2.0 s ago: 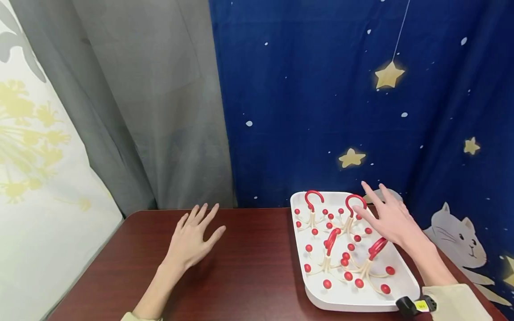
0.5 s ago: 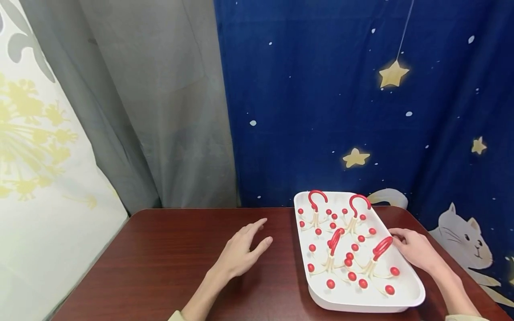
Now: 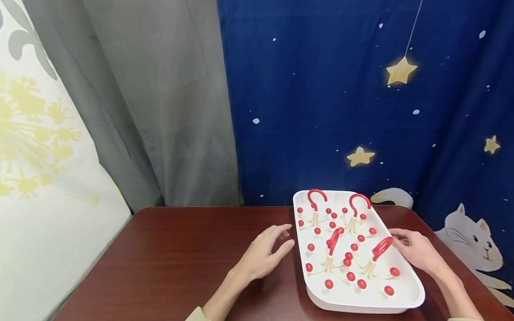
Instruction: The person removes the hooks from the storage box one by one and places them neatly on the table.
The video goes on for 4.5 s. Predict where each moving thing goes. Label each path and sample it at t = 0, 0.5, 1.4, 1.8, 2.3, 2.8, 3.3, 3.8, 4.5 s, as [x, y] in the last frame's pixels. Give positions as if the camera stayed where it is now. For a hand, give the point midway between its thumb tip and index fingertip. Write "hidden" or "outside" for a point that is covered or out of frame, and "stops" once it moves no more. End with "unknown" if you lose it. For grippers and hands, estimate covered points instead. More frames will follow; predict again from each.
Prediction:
red and cream multi-prong hook: [330, 259] [331, 260] [329, 259] [328, 249] [318, 234] [295, 218] [273, 216] [265, 217] [265, 217]
left hand: [288, 234] [324, 237] [326, 240] [324, 231] [313, 216] [291, 203] [270, 202] [261, 204] [258, 202]

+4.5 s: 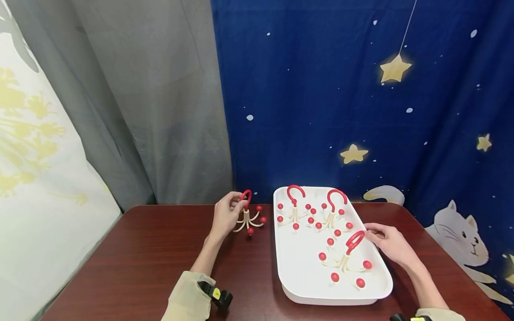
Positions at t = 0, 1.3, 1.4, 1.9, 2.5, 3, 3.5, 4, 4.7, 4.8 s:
red and cream multi-prong hook: [345, 258] [345, 258] [345, 258] [345, 258] [345, 258] [345, 258] [345, 258] [345, 259] [342, 247] [340, 245]
left hand: [241, 200] [244, 196] [249, 196] [274, 203] [308, 217] [335, 232] [350, 242] [352, 245] [345, 231] [343, 229]

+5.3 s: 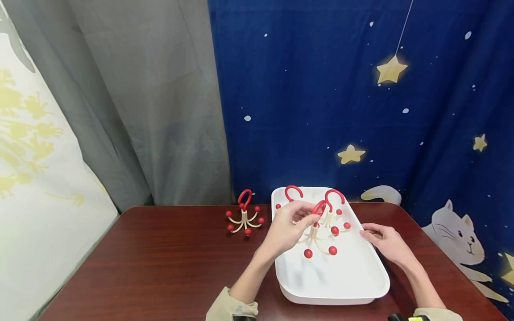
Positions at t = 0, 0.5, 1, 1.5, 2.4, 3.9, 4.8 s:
red and cream multi-prong hook: [314, 230] [286, 218] [257, 207] [227, 202] [201, 209] [197, 214] [197, 214]
left hand: [314, 215] [283, 202] [252, 192] [217, 186] [193, 194] [183, 200] [206, 194]

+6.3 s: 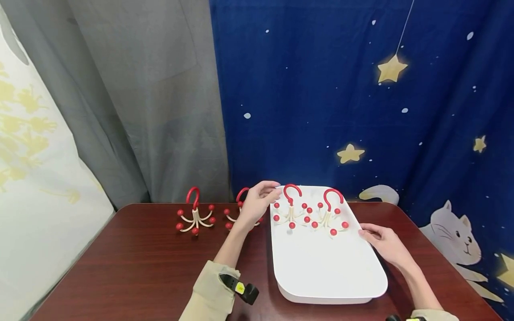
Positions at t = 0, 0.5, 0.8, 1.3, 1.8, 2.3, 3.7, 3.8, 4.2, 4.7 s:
red and cream multi-prong hook: [291, 209] [291, 209] [292, 209] [292, 209] [291, 205] [292, 202] [251, 216] [246, 219] [224, 223] [203, 233]
left hand: [275, 189] [288, 192] [291, 193] [296, 194] [293, 189] [293, 187] [249, 198] [244, 199] [219, 204] [194, 215]

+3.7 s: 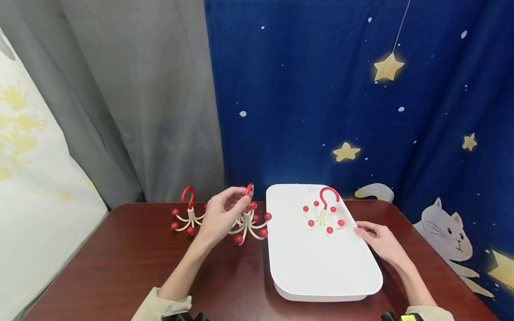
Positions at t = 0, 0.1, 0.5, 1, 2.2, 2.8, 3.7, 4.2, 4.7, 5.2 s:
red and cream multi-prong hook: [247, 217] [242, 219] [219, 224] [198, 234] [179, 254] stops
left hand: [245, 198] [239, 199] [214, 204] [189, 215] [167, 239] [164, 238] [175, 214] [198, 209] [223, 208] [248, 204]

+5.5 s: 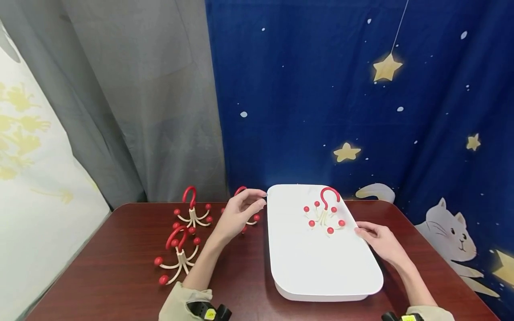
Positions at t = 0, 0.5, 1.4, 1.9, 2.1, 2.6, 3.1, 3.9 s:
left hand: [260, 200] [282, 195] [315, 192] [329, 197] [332, 198] [335, 199] [335, 203] [323, 197]

